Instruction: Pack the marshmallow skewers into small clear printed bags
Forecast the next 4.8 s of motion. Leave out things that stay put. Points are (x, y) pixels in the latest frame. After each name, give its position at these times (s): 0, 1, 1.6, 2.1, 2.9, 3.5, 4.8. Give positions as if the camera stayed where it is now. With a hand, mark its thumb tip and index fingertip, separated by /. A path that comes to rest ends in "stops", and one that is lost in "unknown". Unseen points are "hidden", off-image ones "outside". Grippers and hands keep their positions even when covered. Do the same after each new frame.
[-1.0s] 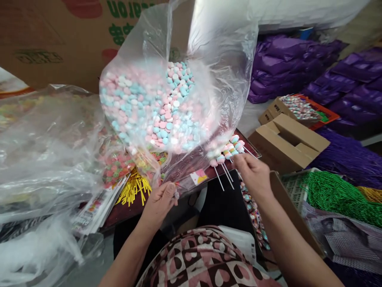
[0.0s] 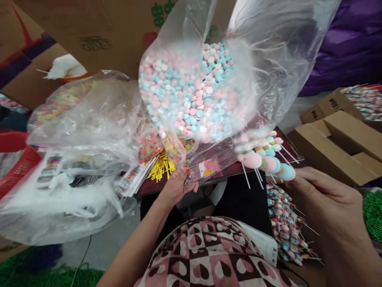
small clear printed bag: (202, 170) (205, 179) (206, 179) (208, 181) (208, 191) (208, 187) (168, 151)
pink-tipped marshmallow skewer: (267, 164) (249, 174) (248, 177) (247, 179) (236, 192) (229, 185) (193, 171)
left hand: (186, 167)/(192, 180) (189, 174)/(194, 191) (188, 174)/(194, 190) (193, 175)/(193, 193) (199, 181)/(195, 195) (196, 183)/(189, 192) (180, 155)/(190, 154)
right hand: (283, 178)/(282, 175) (269, 184)/(265, 178) unknown

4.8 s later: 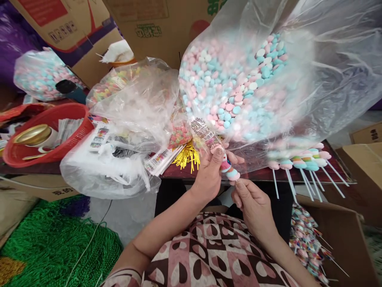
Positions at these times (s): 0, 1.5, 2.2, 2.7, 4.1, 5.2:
small clear printed bag: (208, 138) (207, 146) (204, 149) (206, 151) (213, 145) (207, 148)
pink-tipped marshmallow skewer: (224, 163) (216, 158) (209, 154) (209, 153) (213, 146) (207, 149)
left hand: (223, 143)/(226, 146) (217, 153)/(225, 154) (220, 156)/(223, 160) (223, 156)/(226, 160) (223, 169)/(219, 180) (220, 164)/(225, 170)
right hand: (237, 182)/(229, 183) (232, 182)/(225, 187) (230, 181)/(225, 179) (229, 179)/(224, 186) (226, 181)/(221, 187) (215, 188)/(214, 198)

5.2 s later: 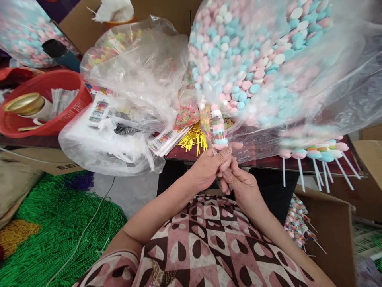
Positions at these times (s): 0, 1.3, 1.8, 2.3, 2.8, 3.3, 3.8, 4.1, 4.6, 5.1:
small clear printed bag: (218, 128) (173, 120) (165, 123) (180, 115) (196, 118) (201, 122) (201, 123) (217, 129) (213, 126) (213, 124)
pink-tipped marshmallow skewer: (218, 129) (173, 120) (165, 124) (180, 115) (197, 119) (201, 123) (201, 123) (216, 131) (213, 127) (212, 126)
gold twist tie: hidden hidden hidden (198, 132) (185, 134) (197, 139) (199, 139) (206, 148) (206, 145) (207, 143)
left hand: (233, 146)/(236, 153) (173, 139)/(179, 150) (165, 134)/(172, 146) (181, 132)/(189, 138) (194, 133)/(197, 143) unknown
right hand: (223, 171)/(220, 181) (193, 138)/(189, 138) (194, 137)/(194, 140) (201, 126)/(206, 130) (199, 142)/(197, 141) (202, 141)/(204, 145) (206, 143)/(203, 144) (204, 145)/(209, 148) (207, 144)/(210, 149) (210, 144)/(210, 149)

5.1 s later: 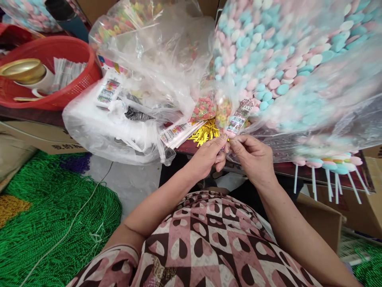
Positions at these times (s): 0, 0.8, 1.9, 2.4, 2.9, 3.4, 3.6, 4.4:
small clear printed bag: (239, 120) (226, 155) hidden hidden hidden hidden hidden hidden
pink-tipped marshmallow skewer: (238, 122) (226, 155) hidden hidden hidden hidden hidden hidden
small clear printed bag: hidden hidden hidden (183, 131) (225, 150) (243, 162) (243, 161) (258, 161)
left hand: (230, 133)/(227, 150) (211, 112)/(232, 144) (184, 124)/(184, 127) (177, 121)/(176, 125) (220, 144)/(216, 149) (237, 160)/(226, 164) (241, 153)/(228, 164) (252, 156)/(237, 162)

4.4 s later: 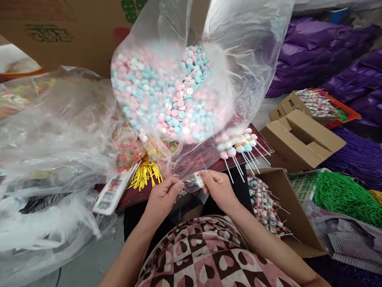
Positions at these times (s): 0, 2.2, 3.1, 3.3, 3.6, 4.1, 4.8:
small clear printed bag: (191, 183) (183, 187) (187, 188) (176, 182) (170, 183) (179, 187) (174, 193)
blue-tipped marshmallow skewer: hidden (230, 160) (191, 164) (210, 159) (209, 177) (211, 180) (206, 184)
left hand: (183, 181)/(180, 190) (167, 189)/(168, 200) (176, 186)/(174, 200) (157, 180)/(166, 195) (149, 182)/(160, 196) (158, 183)/(166, 196) (168, 186)/(161, 200)
right hand: (200, 169)/(203, 188) (241, 173)/(242, 176) (206, 178)/(206, 184) (218, 176)/(219, 181) (227, 186)/(223, 188) (233, 186)/(234, 186) (228, 185)/(225, 186)

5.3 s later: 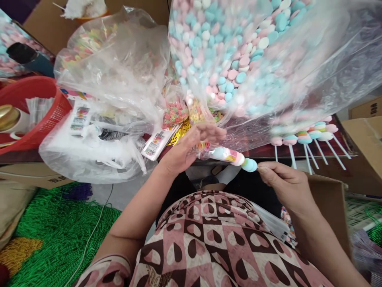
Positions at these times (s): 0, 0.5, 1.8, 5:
small clear printed bag: (218, 153) (203, 124) (198, 118) (168, 145)
blue-tipped marshmallow skewer: (236, 159) (224, 142) (216, 140) (206, 163)
left hand: (201, 129)/(214, 132) (213, 116)/(219, 118) (215, 123)/(223, 135) (154, 125)/(175, 132)
right hand: (258, 167)/(256, 168) (241, 164)/(239, 161) (226, 158)/(223, 167) (229, 180)/(227, 170)

